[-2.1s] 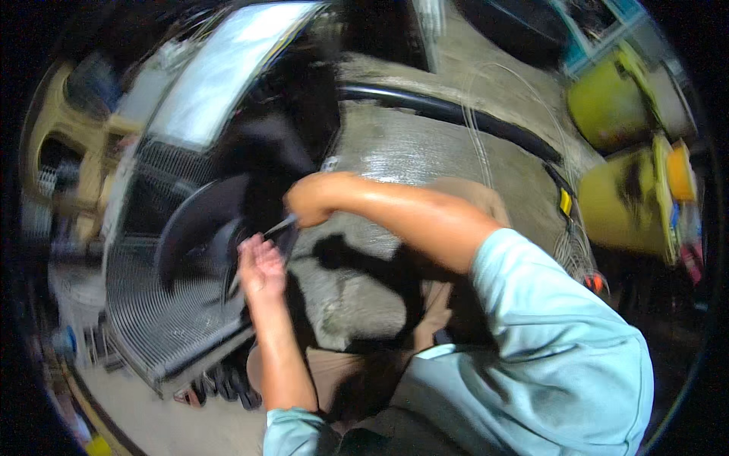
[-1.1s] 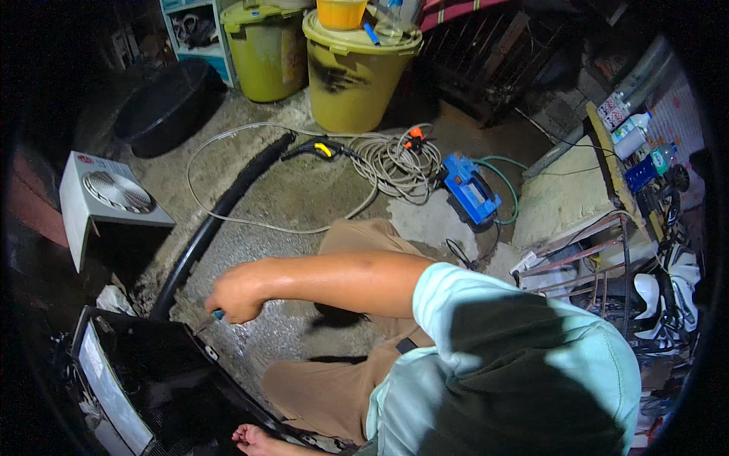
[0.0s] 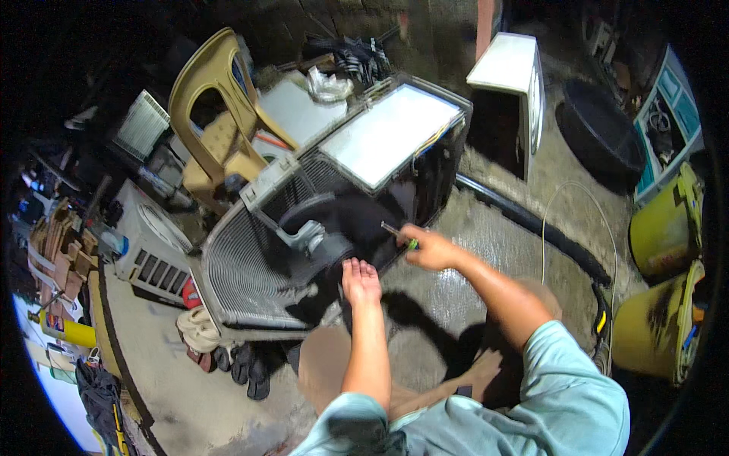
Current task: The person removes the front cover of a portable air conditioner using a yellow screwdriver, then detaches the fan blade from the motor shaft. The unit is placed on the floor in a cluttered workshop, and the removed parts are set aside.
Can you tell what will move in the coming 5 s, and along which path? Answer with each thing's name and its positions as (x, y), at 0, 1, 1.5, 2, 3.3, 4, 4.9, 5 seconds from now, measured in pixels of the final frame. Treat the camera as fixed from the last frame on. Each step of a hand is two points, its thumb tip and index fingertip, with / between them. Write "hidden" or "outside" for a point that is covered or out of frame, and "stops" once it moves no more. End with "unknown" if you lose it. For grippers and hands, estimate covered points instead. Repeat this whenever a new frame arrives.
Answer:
black fan blade: (338, 247) (339, 248) (339, 252) (336, 255) stops
green and blue long-nose pliers: (403, 237) (396, 243) (374, 258) stops
left hand: (343, 262)/(348, 262) (340, 267)/(347, 264) (328, 281)/(329, 287) (332, 269)/(330, 271) (324, 283)/(330, 286) (335, 281)/(339, 275) (350, 279)/(355, 270) (349, 281)/(350, 275)
right hand: (410, 257)/(400, 238) (400, 255)/(398, 241) (388, 263)/(395, 258) (383, 258)/(392, 257) stops

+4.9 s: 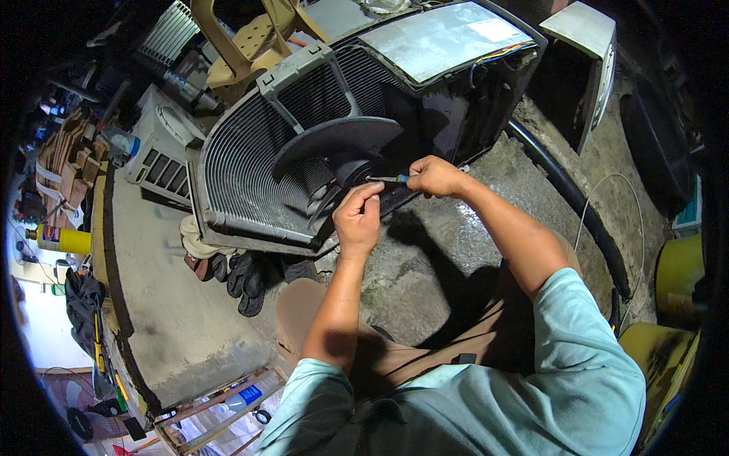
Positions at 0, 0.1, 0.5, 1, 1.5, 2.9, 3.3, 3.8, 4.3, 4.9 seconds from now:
green and blue long-nose pliers: (396, 179) (396, 179) (396, 179) (396, 179) (396, 180) (396, 183) (399, 184) (416, 184) (398, 184) (405, 184)
left hand: (370, 197)/(378, 188) (369, 200)/(371, 194) (335, 190)/(340, 190) (336, 189)/(340, 191) (358, 192)/(345, 173) (335, 197)/(338, 200) (369, 216)/(377, 209) (388, 190)/(391, 161) (329, 197)/(341, 199) (372, 203)/(379, 201)

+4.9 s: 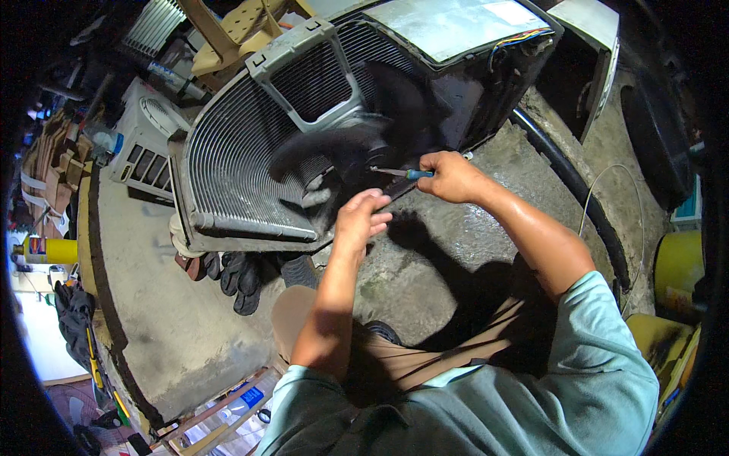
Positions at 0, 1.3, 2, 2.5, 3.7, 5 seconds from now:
green and blue long-nose pliers: (410, 173) (411, 250) (408, 253) (412, 249) (414, 246) (412, 241)
small metal nut: (374, 169) (161, 436) (171, 404) (171, 385) (189, 350) (245, 316)
left hand: (374, 194)/(381, 192) (170, 427)/(161, 424) (178, 385)/(179, 390) (183, 374)/(172, 373) (191, 345)/(192, 330) (236, 314)/(224, 258)
right hand: (421, 185)/(429, 180) (426, 229)/(428, 227) (432, 236)/(434, 233) (435, 236)/(437, 234) (432, 238)/(435, 235) (425, 237)/(434, 228)

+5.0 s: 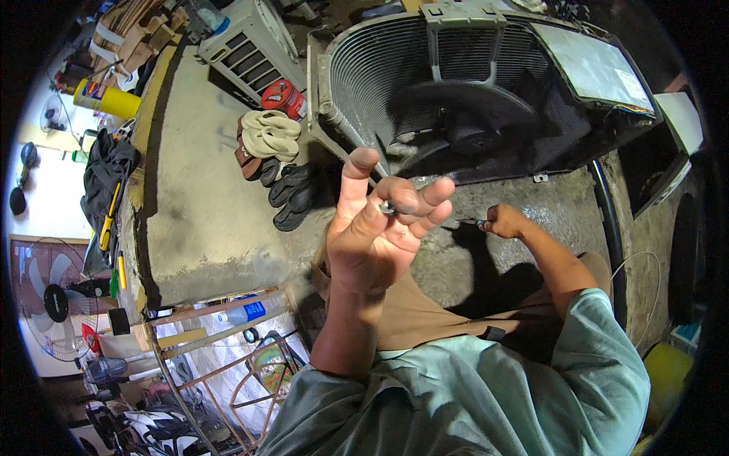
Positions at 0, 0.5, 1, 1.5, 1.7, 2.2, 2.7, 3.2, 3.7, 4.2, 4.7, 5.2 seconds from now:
black fan blade: (467, 128) (467, 128) (474, 132) (465, 126) (465, 126) (465, 126) (465, 126) (474, 125) (481, 124) (481, 126) (486, 122) (475, 131)
green and blue long-nose pliers: (480, 223) (507, 182) (469, 176) (479, 218) (465, 217) (476, 210) (488, 210) (486, 233) stops
small metal nut: (386, 207) (446, 157) hidden hidden hidden hidden hidden hidden hidden hidden hidden hidden
left hand: (368, 205)/(370, 151) (450, 157)/(453, 131) (451, 154)/(451, 122) (424, 195)/(421, 182) (226, 267)/(218, 255) (120, 234)/(119, 235) (90, 239)/(86, 237) (461, 162)/(433, 139) (472, 153)/(449, 131) (474, 151)/(449, 134) (470, 148)/(442, 142) (460, 91)/(449, 77)
right hand: (483, 228)/(492, 224) (492, 180)/(496, 181) (468, 156)/(471, 151) (470, 219)/(477, 212) (461, 229)/(463, 222) (480, 223)/(476, 211) (485, 217)/(486, 210) (473, 155)/(473, 154) (464, 150)/(458, 148) (463, 151)/(461, 143) (469, 151)/(469, 135) (493, 130)/(460, 119)

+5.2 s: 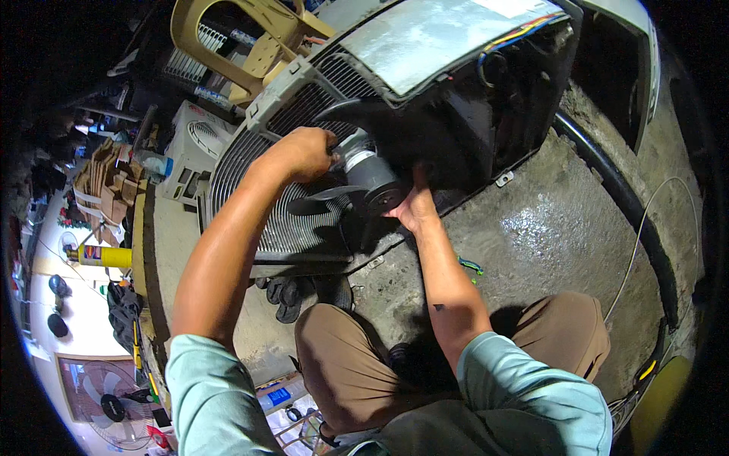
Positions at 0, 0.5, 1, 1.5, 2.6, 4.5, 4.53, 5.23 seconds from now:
left hand: (341, 155)/(333, 143) (355, 152)/(334, 135) (355, 151)/(337, 134) (349, 159)/(329, 151) (354, 154)/(330, 156) (381, 212)/(332, 177) (376, 216)/(333, 177) (361, 215)/(339, 176)
right hand: (415, 164)/(387, 167) (388, 167)/(386, 166) (396, 162)/(391, 158) (393, 161)/(395, 151) (393, 161)/(397, 152) (378, 222)/(382, 183) (377, 220)/(380, 180) (380, 223)/(375, 177)

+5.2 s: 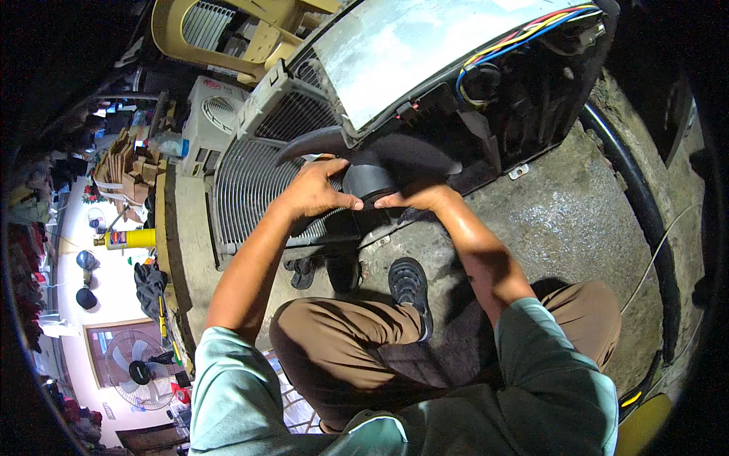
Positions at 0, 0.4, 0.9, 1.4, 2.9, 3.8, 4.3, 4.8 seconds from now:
black fan blade: (371, 182) (378, 181) (378, 180) (385, 180) (385, 176) (386, 177) (353, 188) (356, 185)
green and blue long-nose pliers: (460, 262) (460, 262) (457, 255) (391, 209) (372, 213) (397, 196) (460, 254) (454, 243)
left hand: (358, 207)/(341, 163) (368, 208)/(348, 158) (364, 205)/(357, 156) (367, 203)/(360, 151) (367, 204)/(367, 151) (368, 200)/(367, 148) (354, 277)/(354, 274) (408, 199)/(402, 188)
right hand: (380, 212)/(381, 162) (401, 211)/(412, 178) (468, 270)/(474, 247) (426, 211)/(435, 202) (403, 209)/(422, 199) (413, 194)/(435, 188) (465, 232)/(475, 216) (417, 199)/(438, 184)

